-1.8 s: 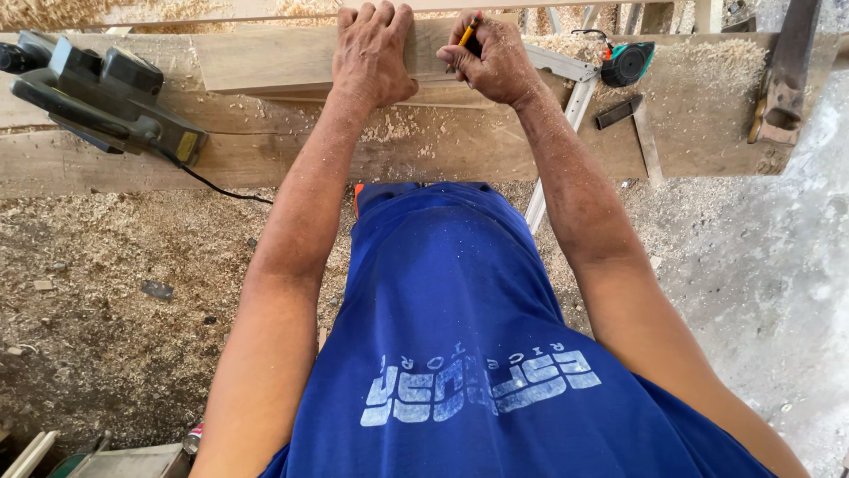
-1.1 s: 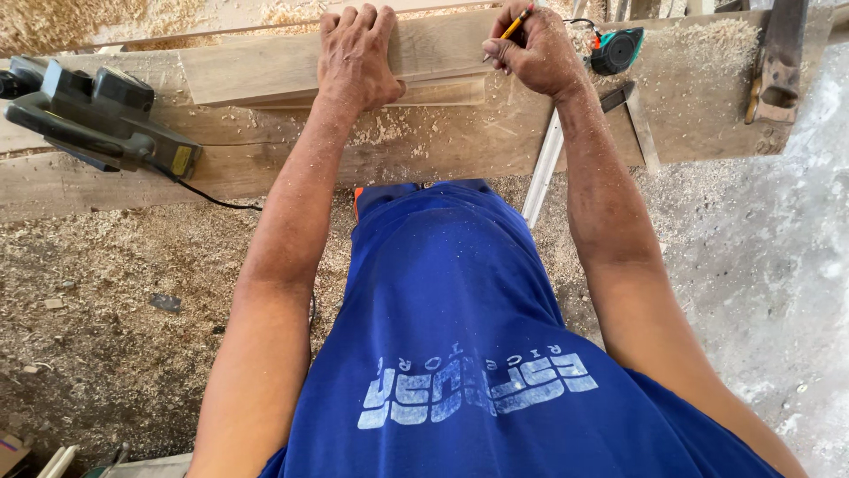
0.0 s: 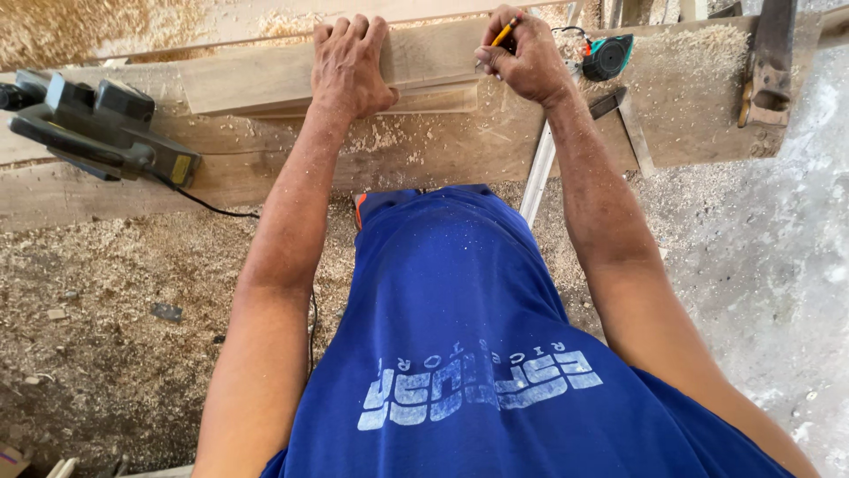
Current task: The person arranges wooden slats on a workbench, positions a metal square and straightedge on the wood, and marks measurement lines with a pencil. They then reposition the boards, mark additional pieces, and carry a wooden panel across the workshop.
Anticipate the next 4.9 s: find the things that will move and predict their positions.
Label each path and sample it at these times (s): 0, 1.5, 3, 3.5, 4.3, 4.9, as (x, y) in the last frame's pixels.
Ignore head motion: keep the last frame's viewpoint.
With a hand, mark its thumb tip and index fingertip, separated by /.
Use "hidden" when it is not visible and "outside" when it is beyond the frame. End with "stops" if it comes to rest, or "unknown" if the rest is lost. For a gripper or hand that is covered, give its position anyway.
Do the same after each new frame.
yellow pencil: (501, 36) (483, 60) (498, 90) (535, 112) (510, 131) (495, 125)
darker brown wooden board: hidden (359, 95) (362, 86) (396, 108) (399, 139) (395, 136)
light wooden slat: (336, 69) (398, 164) stops
light wooden slat: (367, 101) (340, 66) (389, 140) (389, 140) hidden hidden
left hand: (389, 97)/(380, 29) (344, 98)/(340, 41) (281, 68)/(211, 66) (310, 118)/(266, 119) (471, 163)/(469, 100) (465, 151)/(471, 98)
right hand: (481, 48)/(493, 47) (458, 82)/(471, 40) (472, 88)/(494, 87) (509, 114)/(524, 123) (520, 124)/(508, 137) (478, 138)/(488, 134)

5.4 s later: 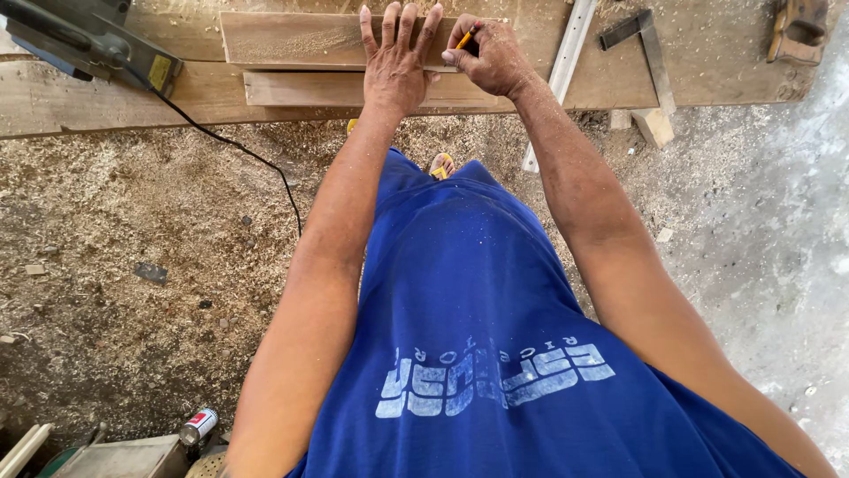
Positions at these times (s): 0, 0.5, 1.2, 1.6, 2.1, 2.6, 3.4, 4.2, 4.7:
yellow pencil: (463, 41) (494, 31) (513, 44) (508, 43) (521, 26) (508, 5) outside (482, 57) (491, 51)
pale wooden board: outside outside outside outside outside outside outside (385, 23) (386, 20)
darker brown wooden board: (350, 41) (354, 42) (363, 44) (362, 45) (365, 43) (300, 61) stops
left hand: (436, 76)/(437, 2) (435, 78)/(437, 5) (430, 78)/(433, 6) (430, 78)/(433, 7) (442, 89)/(430, 12) outside outside (420, 61)/outside (433, 76)/outside
right hand: (445, 55)/(457, 50) (473, 40)/(484, 43) (493, 55)/(504, 53) (491, 55)/(502, 53) (501, 23)/(510, 34) outside/(492, 2) outside (473, 42)/(482, 41) (482, 38)/(494, 32)

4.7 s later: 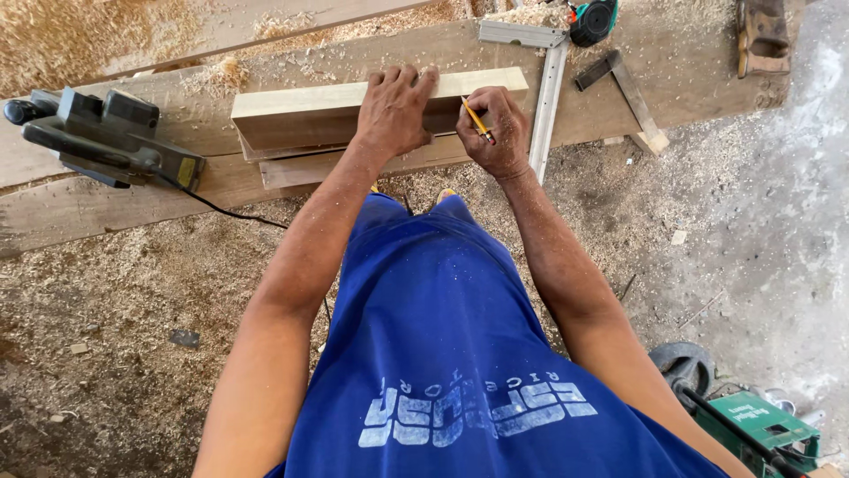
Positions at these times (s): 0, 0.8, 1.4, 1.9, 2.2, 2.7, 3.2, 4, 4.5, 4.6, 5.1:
yellow pencil: (476, 119) (473, 122) (519, 118) (519, 118) (519, 119) (518, 122) (566, 101) hidden hidden hidden (510, 88)
pale wooden board: (379, 106) (379, 109) (381, 109) (379, 109) (378, 110) (379, 110) (378, 110) (372, 113) (374, 122) (376, 127) (367, 154)
left hand: (428, 141)/(430, 70) (421, 139)/(429, 71) (422, 143)/(429, 74) (420, 141)/(427, 73) (420, 141)/(427, 73) (421, 143)/(428, 75) (423, 143)/(429, 77) (424, 142)/(428, 75) (420, 151)/(417, 90) (414, 157)/(402, 97) (404, 176)/(395, 129)
right hand: (466, 110)/(476, 105) (462, 112)/(470, 110) (511, 104)/(519, 107) (509, 104)/(519, 107) (508, 103)/(519, 107) (510, 108)/(520, 107) (549, 91)/(554, 92) (515, 102)/(514, 100) (512, 83)/(499, 98) (520, 81)/(500, 101) (516, 94)/(493, 122)

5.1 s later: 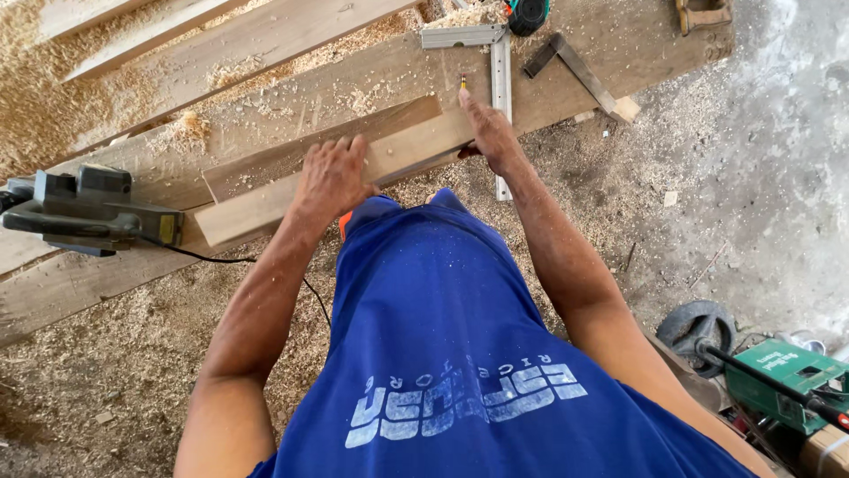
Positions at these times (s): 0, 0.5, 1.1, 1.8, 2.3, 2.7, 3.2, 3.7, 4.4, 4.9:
pale wooden board: (337, 179) (341, 190) (338, 188) (355, 185) (382, 190) (376, 192) (374, 199) (388, 225) (511, 289) (581, 309)
darker brown wooden board: (321, 149) (321, 149) (321, 149) (335, 146) (364, 153) (370, 155) (380, 166) (403, 199) (561, 291) (653, 310)
left hand: (377, 193)/(359, 150) (367, 198)/(364, 155) (191, 156)/(209, 185) (226, 152)/(245, 154) (259, 121)/(278, 123) (278, 98)/(289, 118) (294, 93)/(303, 111) (328, 115)/(340, 145) (501, 188)/(500, 204) (611, 208)/(601, 230)
right hand: (467, 94)/(453, 125) (452, 115)/(456, 122) (449, 75)/(448, 121) (440, 93)/(433, 112) (475, 132)/(466, 144) (482, 155)/(474, 168) (488, 180)/(479, 188) (506, 219)/(485, 225) (622, 316)/(599, 313) (692, 350)/(676, 351)

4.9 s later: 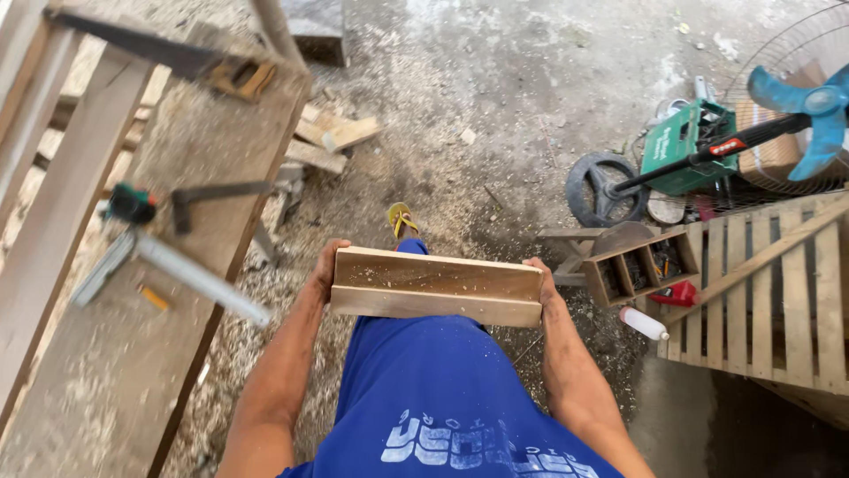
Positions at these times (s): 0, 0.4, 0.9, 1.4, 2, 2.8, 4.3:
pale wooden board: (435, 307) (469, 213) (483, 135) (484, 18) outside outside outside
darker brown wooden board: (436, 275) (479, 179) (486, 97) outside outside outside outside
left hand: (348, 236)/(367, 251) (409, 115)/(420, 137) (401, 58)/(415, 74) outside outside outside outside
right hand: (526, 250)/(520, 262) (560, 184)/(549, 191) (566, 73)/(550, 85) outside outside outside outside

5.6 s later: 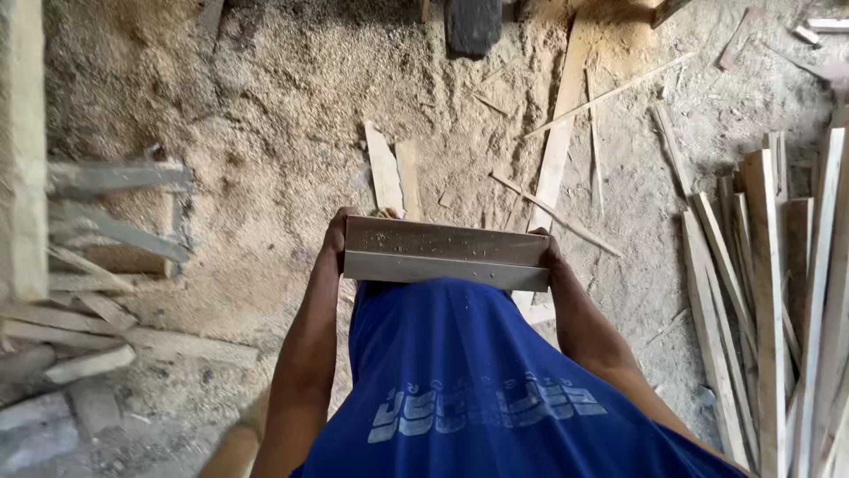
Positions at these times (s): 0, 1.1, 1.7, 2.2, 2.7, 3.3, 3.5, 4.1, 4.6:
pale wooden board: (446, 272) outside outside outside outside outside outside hidden hidden
darker brown wooden board: (447, 242) outside outside outside outside outside outside hidden hidden
left hand: (355, 199)/(366, 211) outside outside outside outside outside outside outside outside
right hand: (524, 237)/(514, 226) outside outside outside outside outside outside outside outside

